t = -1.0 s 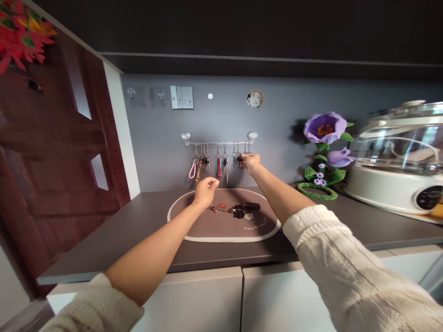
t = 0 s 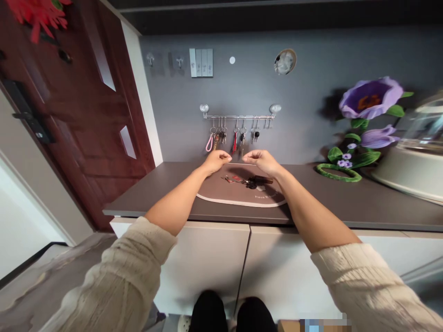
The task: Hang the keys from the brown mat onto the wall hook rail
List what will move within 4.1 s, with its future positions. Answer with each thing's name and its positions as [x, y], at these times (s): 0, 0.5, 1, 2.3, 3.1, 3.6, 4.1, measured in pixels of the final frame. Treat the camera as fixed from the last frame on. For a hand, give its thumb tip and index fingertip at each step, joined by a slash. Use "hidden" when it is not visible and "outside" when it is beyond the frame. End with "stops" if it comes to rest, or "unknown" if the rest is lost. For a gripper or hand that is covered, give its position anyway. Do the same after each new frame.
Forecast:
keys with brown leather fob: [257, 182] [256, 183] [251, 181] [244, 163] [243, 163] [258, 154] [267, 145]
left hand: [232, 159]/[231, 160] [238, 168]/[236, 168] [241, 171]/[240, 171] [238, 150]/[239, 150] [244, 152]/[244, 150] [244, 154]/[243, 154] [245, 159]/[245, 165]
right hand: [243, 160]/[244, 161] [247, 182]/[246, 180] [244, 174]/[248, 174] [246, 158]/[247, 157] [250, 153]/[248, 153] [263, 143]/[263, 145] [271, 131]/[270, 131]

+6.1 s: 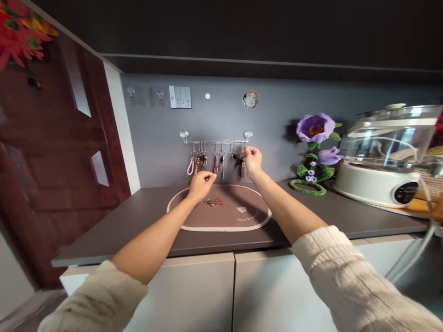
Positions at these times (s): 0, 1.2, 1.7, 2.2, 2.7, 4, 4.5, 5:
small keys with reddish tag: [215, 202] [209, 201] [209, 196] [211, 185] [219, 184] [251, 155] [250, 158] [247, 159]
left hand: [216, 175]/[216, 180] [207, 201]/[207, 199] [212, 187]/[210, 186] [214, 178]/[213, 176] [219, 179]/[218, 177] [223, 184]/[224, 185] stops
right hand: [245, 148]/[244, 149] [213, 199]/[213, 198] [213, 195]/[213, 192] [215, 182]/[216, 180] [220, 178]/[220, 179] [249, 151]/[249, 149] [248, 156]/[247, 154] [251, 157]/[251, 157]

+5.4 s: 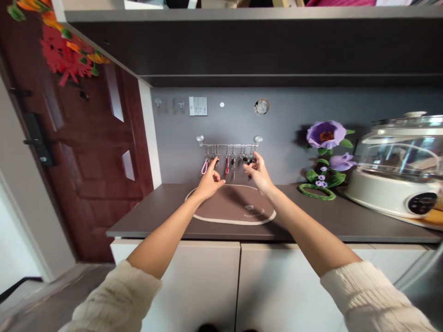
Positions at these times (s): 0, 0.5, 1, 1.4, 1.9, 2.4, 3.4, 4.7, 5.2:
keyring with pink loop strap: [205, 166] [205, 166] [205, 166] [205, 166] [212, 161] [212, 161] [212, 139] [210, 193] [212, 191]
keys with gold-brown strap: [210, 161] [210, 161] [210, 161] [210, 161] [217, 160] [217, 160] [217, 139] [216, 194] [216, 191]
bunch of black and silver keys: [217, 162] [217, 162] [217, 162] [217, 162] [219, 160] [219, 163] [218, 141] [220, 196] [220, 195]
round-headed black key set: [244, 160] [244, 160] [244, 160] [244, 160] [245, 160] [246, 160] [248, 149] [236, 203] [244, 206]
keys with brown leather fob: [250, 165] [250, 165] [250, 165] [250, 165] [249, 161] [251, 160] [251, 154] [230, 193] [251, 199]
small keys with reddish tag: [256, 162] [255, 162] [255, 162] [255, 162] [253, 158] [255, 157] [255, 143] [226, 188] hidden
left hand: [225, 181]/[216, 158] [216, 206]/[202, 176] [217, 196]/[200, 170] [215, 169]/[204, 161] [227, 160]/[220, 161] [221, 157]/[218, 159] [220, 144]/[218, 144] [215, 198]/[213, 196] [219, 193]/[212, 198]
right hand: [245, 165]/[253, 152] [239, 203]/[256, 176] [240, 198]/[248, 173] [252, 165]/[264, 161] [239, 159]/[248, 161] [246, 155]/[250, 160] [245, 146]/[249, 146] [227, 196]/[225, 195] [224, 165]/[238, 163]

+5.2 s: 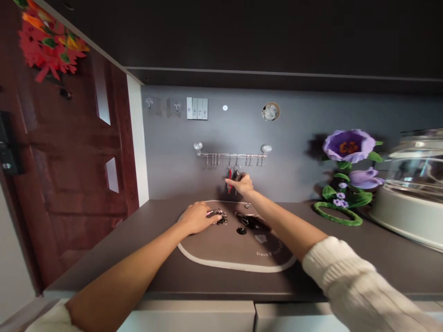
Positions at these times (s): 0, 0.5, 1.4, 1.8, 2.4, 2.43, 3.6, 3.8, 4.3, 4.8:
keys with gold-brown strap: [217, 215] hidden hidden hidden [208, 227] stops
bunch of black and silver keys: [221, 219] [220, 218] [220, 219] [220, 218] [227, 231] stops
key with red strap: [230, 179] [236, 169] [241, 222] [250, 215] [249, 225] stops
black key with long silver pendant: [236, 176] [242, 166] [235, 224] [245, 217] [247, 227] [247, 227] hidden hidden hidden hidden
left hand: [221, 216]/[211, 221] [221, 216]/[213, 218] [218, 214]/[213, 214] [223, 226]/[221, 207] [225, 204]/[218, 195] [225, 200]/[218, 192] [217, 187]/[211, 193] [213, 191]/[212, 191] [217, 205]/[217, 206] [219, 207]/[219, 208]
right hand: [226, 178]/[241, 176] [238, 168]/[237, 169] [235, 214]/[237, 207] [242, 219]/[242, 210] [244, 203]/[241, 197] [243, 201]/[241, 195] [239, 179]/[237, 188] [229, 189]/[229, 181] [227, 210]/[228, 210] [227, 214]/[226, 215]

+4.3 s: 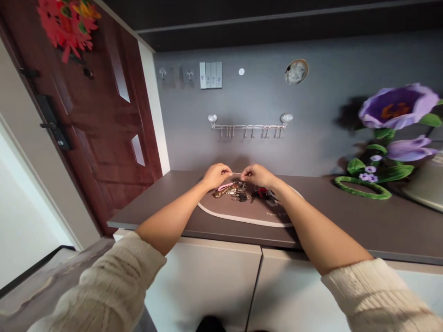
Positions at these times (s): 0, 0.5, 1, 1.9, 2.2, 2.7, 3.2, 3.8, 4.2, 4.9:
keyring with pink loop strap: [226, 186] [229, 184] [227, 182] [230, 177] [230, 174] [227, 172] [221, 153] [215, 145] [217, 149] [218, 150]
left hand: [232, 174]/[232, 175] [233, 177]/[234, 178] [231, 175]/[234, 171] [234, 164]/[232, 164] [231, 160]/[228, 161] [230, 159]/[229, 160] [208, 152]/[211, 158] [205, 151]/[208, 158] [205, 152]/[208, 158] [208, 153]/[211, 159]
right hand: [241, 179]/[242, 180] [241, 183]/[241, 184] [240, 173]/[239, 173] [238, 159]/[237, 159] [235, 161]/[236, 162] [235, 159]/[236, 162] [229, 141]/[229, 145] [222, 137]/[221, 138] [223, 141]/[221, 141] [226, 146]/[226, 142]

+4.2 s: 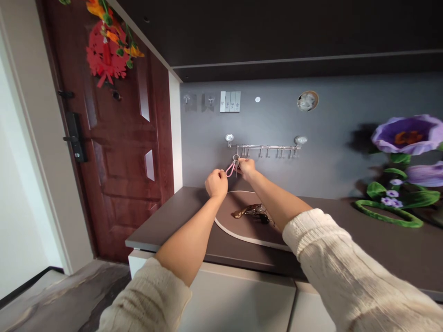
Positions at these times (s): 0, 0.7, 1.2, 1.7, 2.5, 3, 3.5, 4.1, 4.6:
keys with gold-brown strap: [242, 213] [242, 213] [242, 213] [242, 213] [250, 204] [248, 203] [251, 204] [254, 201] [251, 198]
left hand: [222, 170]/[224, 177] [225, 172]/[227, 178] [242, 183]/[242, 186] [255, 201]/[256, 201] [251, 194]/[253, 193] [253, 189]/[254, 190] [253, 186]/[251, 186] [252, 183]/[250, 183] [252, 181]/[250, 182]
right hand: [237, 160]/[236, 160] [241, 165]/[241, 162] [253, 179]/[253, 177] [266, 210]/[266, 208] [260, 196]/[257, 196] [260, 186]/[255, 187] [259, 184]/[256, 184] [259, 183]/[257, 184] [255, 180]/[255, 182]

